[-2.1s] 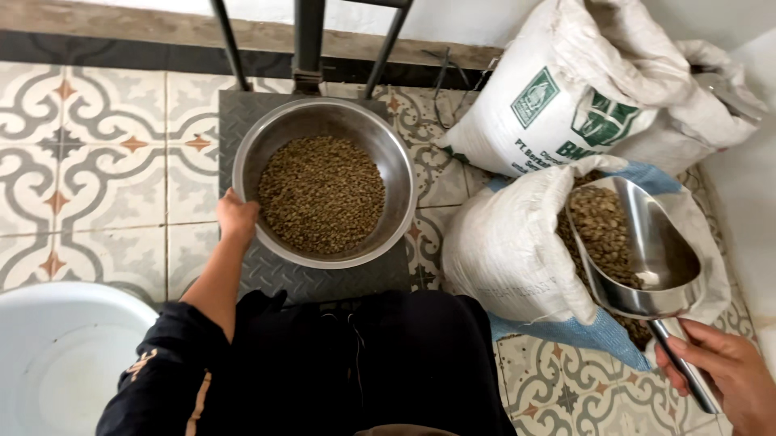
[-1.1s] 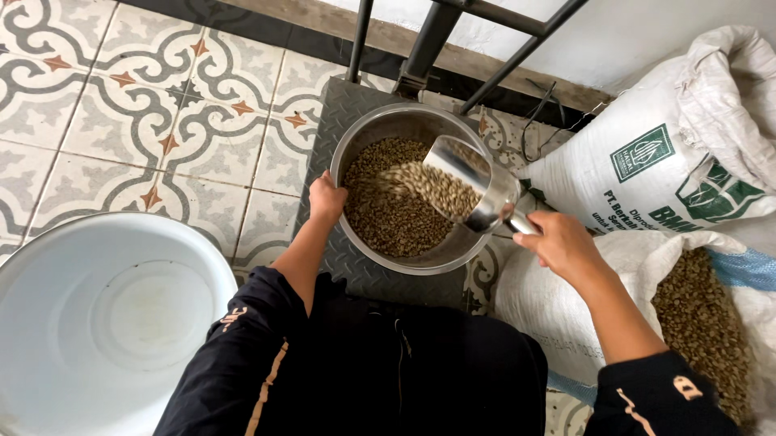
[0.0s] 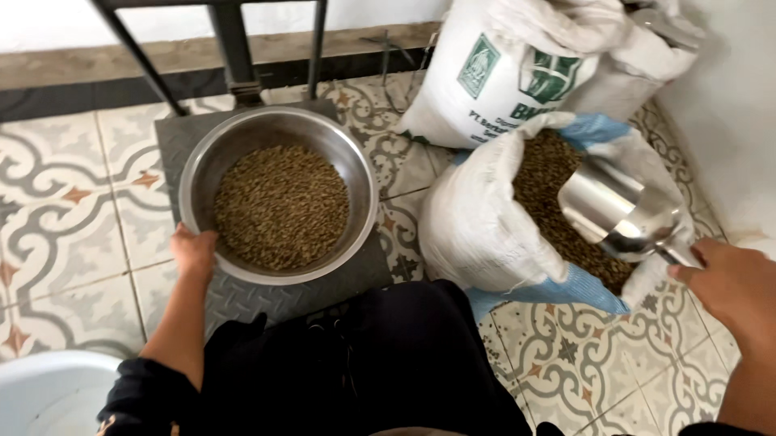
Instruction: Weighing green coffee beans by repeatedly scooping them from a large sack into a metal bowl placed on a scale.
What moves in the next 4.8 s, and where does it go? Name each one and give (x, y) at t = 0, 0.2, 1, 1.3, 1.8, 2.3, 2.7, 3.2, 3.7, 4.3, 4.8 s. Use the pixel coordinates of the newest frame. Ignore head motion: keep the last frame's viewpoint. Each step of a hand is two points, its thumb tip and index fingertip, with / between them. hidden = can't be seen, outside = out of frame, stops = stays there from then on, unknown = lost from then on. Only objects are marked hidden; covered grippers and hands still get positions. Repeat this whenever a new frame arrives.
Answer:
metal scoop: (623, 216) (600, 237) (605, 217) (609, 201) (409, 198) (316, 150) (376, 130) (620, 229) (564, 214) (619, 212) (438, 211)
left hand: (213, 236)/(203, 227) (214, 234)/(200, 231) (215, 231)/(201, 227) (212, 233)/(201, 228) (209, 229)/(201, 222) (208, 231)/(195, 214) (208, 230)/(202, 221) (209, 233)/(197, 230) stops
right hand: (672, 256)/(697, 251) (646, 277)/(659, 281) (625, 282)/(616, 270) (640, 268)/(623, 262) (469, 236)/(461, 213) (374, 189)/(381, 176) (434, 174)/(432, 146) (670, 275)/(688, 283) (581, 260)/(578, 259) (642, 290)/(628, 271) (502, 262)/(492, 262)

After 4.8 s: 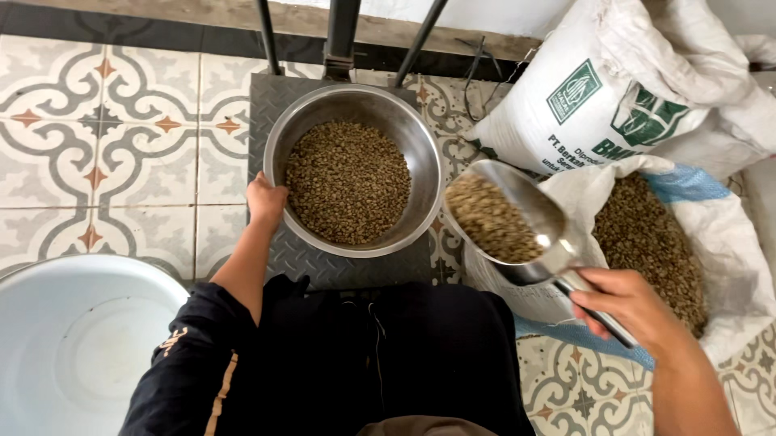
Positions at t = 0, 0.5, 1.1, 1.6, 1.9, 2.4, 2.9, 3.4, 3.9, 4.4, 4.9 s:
metal scoop: (519, 230) (475, 204) (472, 132) (718, 282) (652, 283) (670, 277) (703, 269) (513, 211) (422, 172) (520, 130) (670, 291)
right hand: (576, 299)/(563, 295) (527, 250)/(527, 253) (516, 176)/(536, 150) (764, 339)/outside (678, 334)/(680, 350) (674, 344)/(664, 336) (711, 354)/(695, 331) (571, 272)/(564, 242) (477, 220)/(483, 209) (567, 202)/(579, 167) (719, 344)/(720, 345)

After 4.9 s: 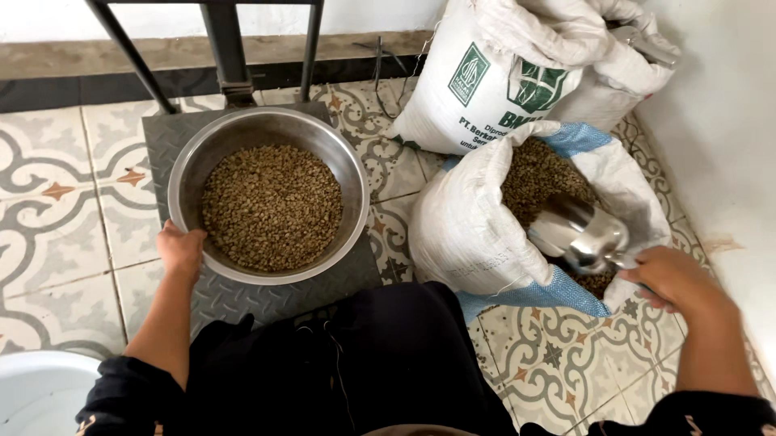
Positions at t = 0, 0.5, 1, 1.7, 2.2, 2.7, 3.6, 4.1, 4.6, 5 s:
metal scoop: (582, 236) (571, 224) (597, 215) (390, 185) (369, 132) (623, 228) (615, 217) (460, 184) (362, 161) (580, 154)
right hand: (628, 273)/(630, 273) (588, 277)/(585, 284) (624, 286)/(610, 272) (449, 225)/(451, 210) (421, 177)/(422, 145) (671, 267)/(691, 279) (632, 283)/(616, 276) (521, 247)/(512, 235) (417, 201)/(420, 164) (609, 230)/(619, 210)

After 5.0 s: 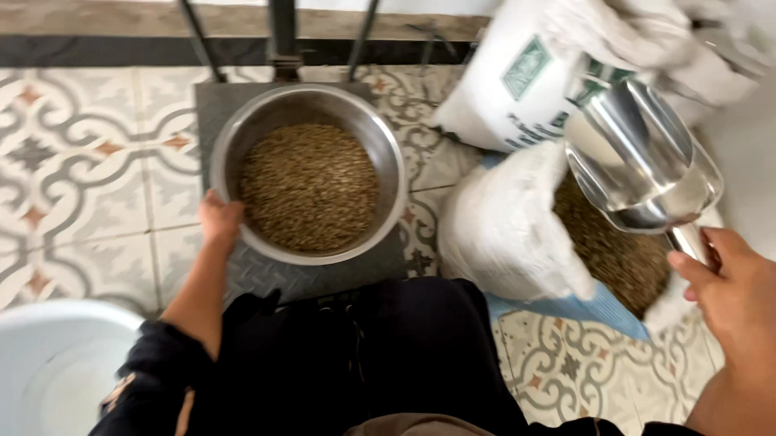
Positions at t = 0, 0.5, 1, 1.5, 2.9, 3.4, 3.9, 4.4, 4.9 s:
metal scoop: (646, 167) (642, 277) (614, 238) (619, 209) (674, 244) (635, 267) (634, 248) (563, 196) (397, 156)
left hand: (238, 210)/(231, 204) (237, 207)/(221, 203) (238, 207)/(223, 203) (236, 210)/(227, 203) (234, 209)/(220, 207) (227, 207)/(206, 204) (235, 206)/(215, 207) (238, 205)/(227, 197) (238, 200)/(228, 183)
right hand: (669, 251)/(682, 231) (690, 324)/(694, 345) (626, 297)/(617, 294) (653, 281)/(642, 292) (719, 311)/(726, 321) (670, 306)/(674, 324) (647, 312)/(638, 313) (606, 272)/(600, 273) (442, 225)/(451, 202)

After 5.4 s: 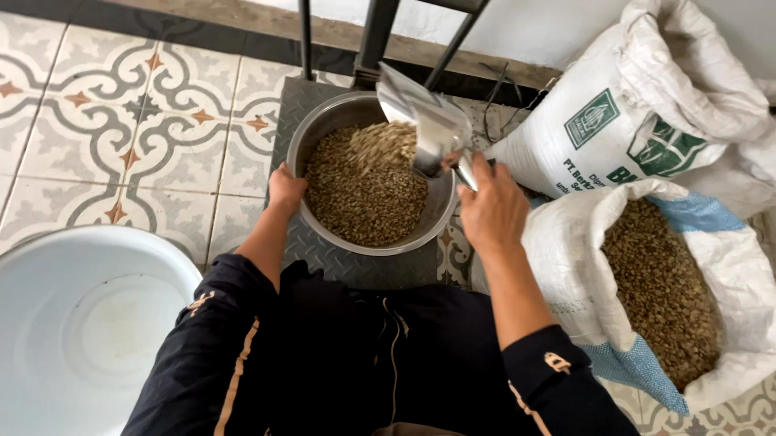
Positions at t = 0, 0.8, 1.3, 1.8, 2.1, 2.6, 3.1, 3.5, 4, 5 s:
metal scoop: (427, 125) (717, 251) (758, 380) (669, 329) (723, 328) (585, 224) (486, 147) (653, 188) (739, 367) (705, 336)
left hand: (301, 186)/(296, 173) (298, 191)/(281, 183) (295, 196)/(277, 192) (296, 196)/(279, 197) (302, 195)/(289, 189) (301, 196)/(293, 189) (302, 197)/(300, 185) (301, 200)/(294, 193) (296, 194)/(282, 190) (296, 193)/(279, 190)
right hand: (460, 190)/(473, 160) (671, 339)/(675, 315) outside (689, 398)/(677, 381) (717, 404)/(718, 380) (638, 305)/(633, 274) (530, 194)/(530, 162) (682, 266)/(698, 242) outside (700, 407)/(688, 394)

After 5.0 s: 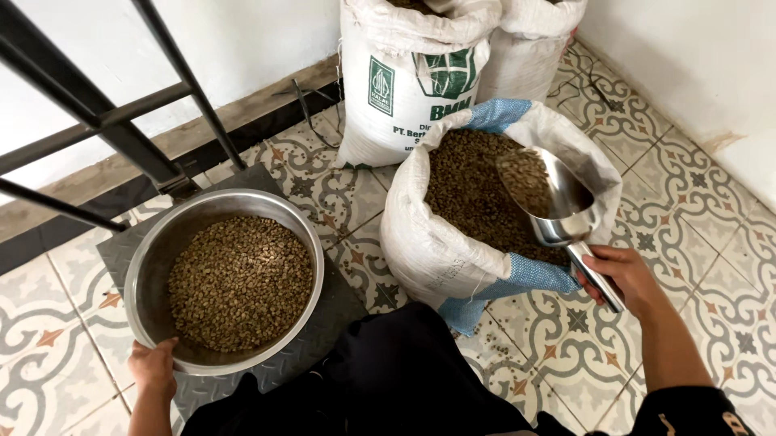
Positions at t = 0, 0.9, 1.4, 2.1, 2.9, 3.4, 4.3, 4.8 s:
metal scoop: (553, 203) (326, 257) (236, 241) (476, 155) (506, 202) (535, 193) (347, 253) (290, 255)
left hand: (175, 335)/(156, 347) (180, 332)/(171, 326) (178, 333)/(171, 324) (182, 335)/(174, 328) (182, 330)/(167, 332) (181, 328)/(167, 331) (177, 326)/(167, 320) (172, 329)/(156, 316)
right hand: (583, 263)/(574, 256) (391, 266)/(389, 255) (299, 246)/(309, 241) (537, 216)/(541, 189) (533, 238)/(530, 246) (564, 249)/(560, 253) (416, 270)/(423, 277) (352, 262)/(362, 264)

